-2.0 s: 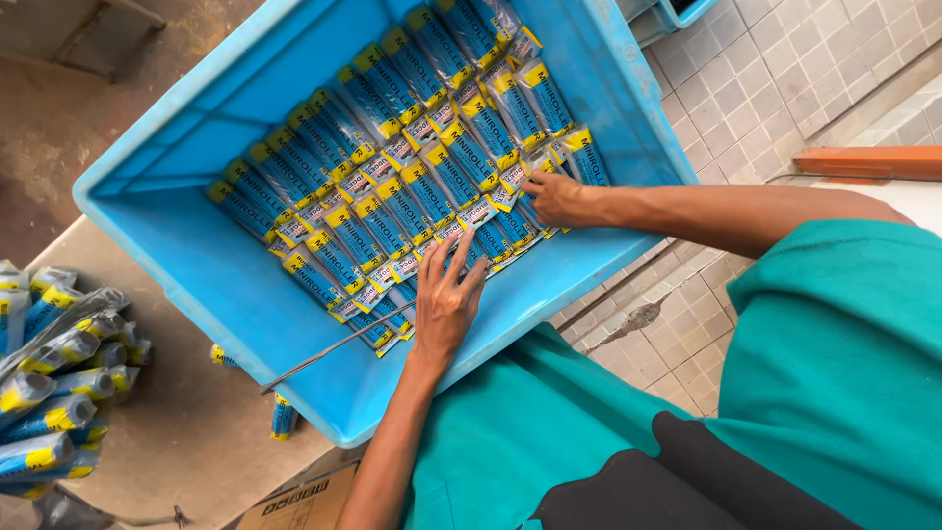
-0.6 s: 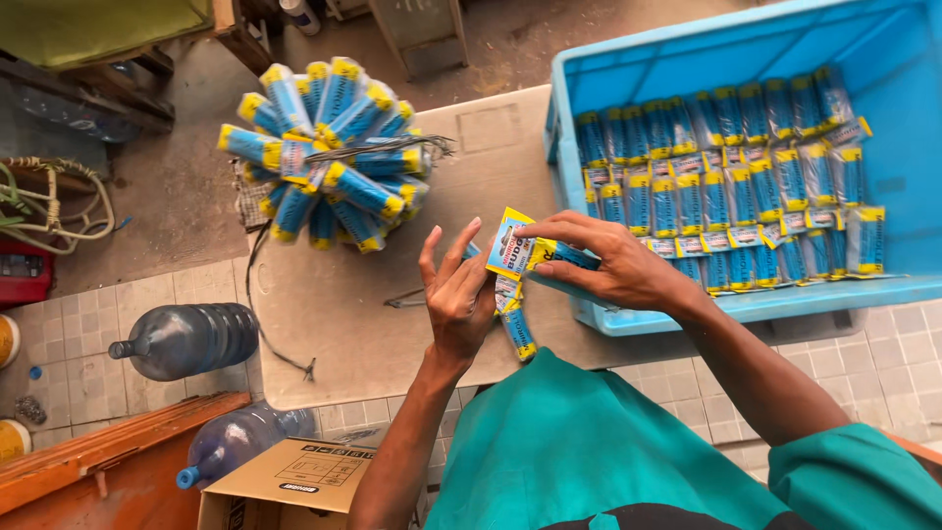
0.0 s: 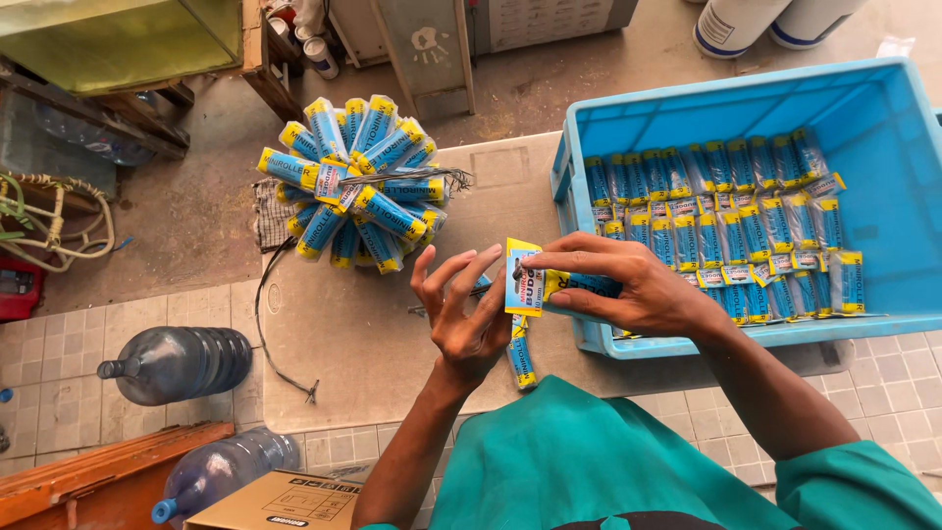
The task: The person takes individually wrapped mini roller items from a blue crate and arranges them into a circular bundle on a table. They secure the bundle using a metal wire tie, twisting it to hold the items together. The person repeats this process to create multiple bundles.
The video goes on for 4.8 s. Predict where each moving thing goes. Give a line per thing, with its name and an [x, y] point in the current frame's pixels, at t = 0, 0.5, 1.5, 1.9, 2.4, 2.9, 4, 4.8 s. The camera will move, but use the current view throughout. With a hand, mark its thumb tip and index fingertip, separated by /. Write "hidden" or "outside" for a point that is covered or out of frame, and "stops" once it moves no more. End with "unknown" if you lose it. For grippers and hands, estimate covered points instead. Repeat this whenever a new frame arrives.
metal wire tie: [421, 311] [432, 313] [444, 318] [447, 346] [544, 292] hidden hidden [491, 301]
wrapped blue and yellow mini roller: [562, 281] [577, 279] [576, 326] [565, 306] [554, 312] [539, 318] [527, 323] [534, 329]
left hand: [516, 278]/[519, 270] [533, 279]/[546, 278] [550, 297]/[604, 331] [555, 306]/[578, 300] [542, 310]/[548, 296] [536, 315]/[536, 305] [502, 338]/[506, 313] [499, 304]/[512, 297]
right hand: [560, 297]/[525, 259] [572, 297]/[545, 258] [556, 279]/[555, 280] [562, 271]/[560, 277] [571, 277]/[566, 276] [550, 292]/[547, 291] [526, 358]/[519, 376] [511, 280]/[520, 270]

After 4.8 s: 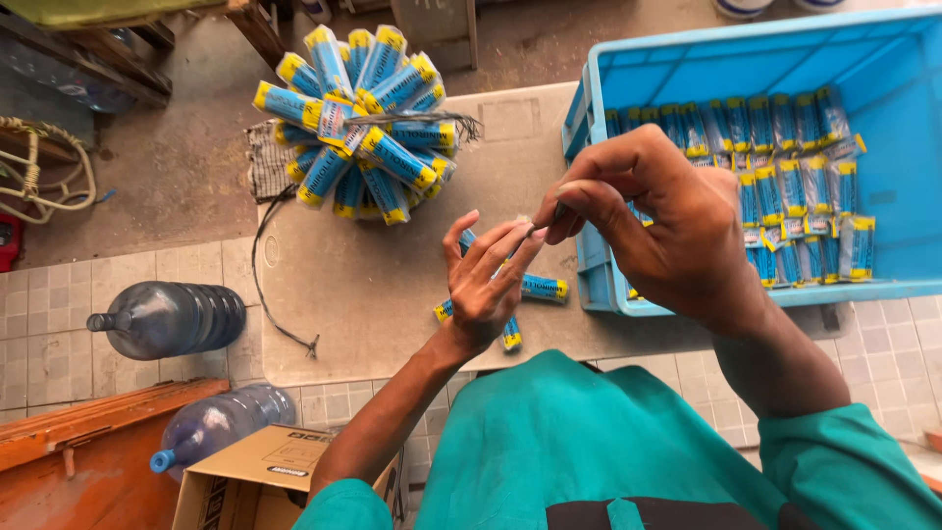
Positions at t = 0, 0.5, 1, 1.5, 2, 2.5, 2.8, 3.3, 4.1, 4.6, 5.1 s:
metal wire tie: [527, 233] [543, 197] [653, 185] [715, 179] [697, 234] [697, 218] [656, 206] [464, 251] [426, 291] [445, 319] [460, 333]
wrapped blue and yellow mini roller: [857, 247] [857, 247] [857, 247] [857, 247] [808, 263] [841, 255] [804, 228] [629, 225] [577, 249] [593, 261] [582, 262]
left hand: [525, 244]/[541, 235] [549, 190]/[546, 153] [638, 179]/[639, 187] [843, 247]/[867, 230] [796, 259]/[802, 254] [800, 241]/[811, 228] [765, 224]/[781, 207] [579, 215]/[586, 197] [541, 253]/[536, 224] [543, 246]/[535, 218] [560, 262]/[581, 246]
right hand: [569, 193]/[576, 185] [567, 204]/[565, 191] [654, 176]/[649, 161] [884, 224]/[878, 205] [795, 281]/[789, 288] [817, 269]/[804, 268] [809, 232]/[793, 229] [631, 244]/[612, 202] [595, 272]/[549, 232] [607, 277]/[559, 238] [585, 264]/[579, 239]

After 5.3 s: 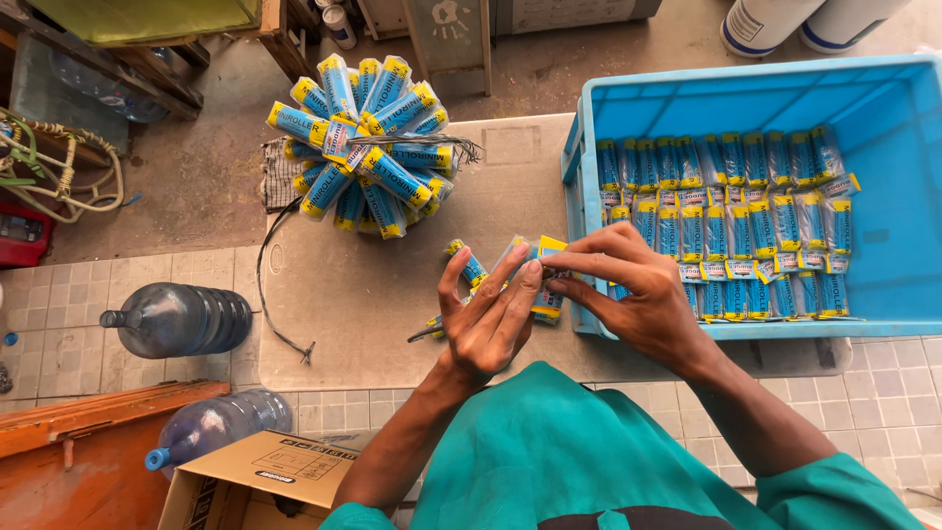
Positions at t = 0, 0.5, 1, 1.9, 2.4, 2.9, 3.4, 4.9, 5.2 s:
metal wire tie: [427, 333] [427, 325] [428, 326] [418, 322] [534, 278] [520, 275] [507, 281] [509, 310] [519, 313]
wrapped blue and yellow mini roller: [551, 283] [551, 285] [551, 284] [532, 282] [519, 285] [484, 272] [479, 270] [479, 260] [476, 257]
left hand: [537, 280]/[548, 270] [530, 287]/[550, 273] [537, 282]/[549, 270] [565, 296]/[551, 239] [560, 315]/[531, 258] [515, 297]/[501, 257] [491, 300]/[470, 271] [501, 293]/[506, 268] [503, 296]/[502, 258]
right hand: [553, 285]/[545, 263] [551, 282]/[544, 269] [551, 272]/[544, 271] [545, 273]/[543, 274] [553, 273]/[545, 273] [552, 275]/[539, 276] [562, 283]/[562, 285] [599, 353]/[593, 356] [614, 370]/[607, 377]

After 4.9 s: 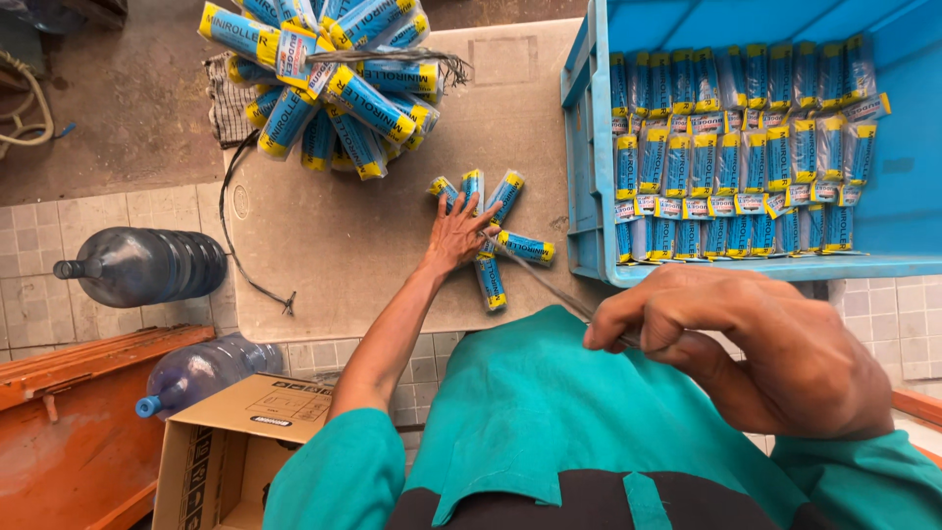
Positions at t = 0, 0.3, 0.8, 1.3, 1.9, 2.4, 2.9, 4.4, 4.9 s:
metal wire tie: [545, 283] [554, 284] [569, 282] [581, 264] [550, 262] [550, 260] [568, 245] [778, 167] [568, 115]
wrapped blue and yellow mini roller: [473, 194] [469, 191] [468, 187] [434, 199] [448, 206] [469, 202] stops
left hand: [497, 230]/[502, 202] [499, 233]/[498, 191] [494, 227]/[497, 193] [481, 212]/[435, 193] [494, 228]/[449, 206] [518, 229]/[483, 197] [517, 231]/[509, 206] [821, 197]/[807, 199] [646, 202]/[644, 203]
right hand: [666, 342]/[655, 343] [686, 363]/[667, 363] [688, 370]/[658, 367] [692, 321]/[683, 320] [679, 295]/[679, 331] [680, 369]/[682, 384] [714, 281]/[695, 317] [805, 202]/[811, 176] [646, 195]/[616, 193]

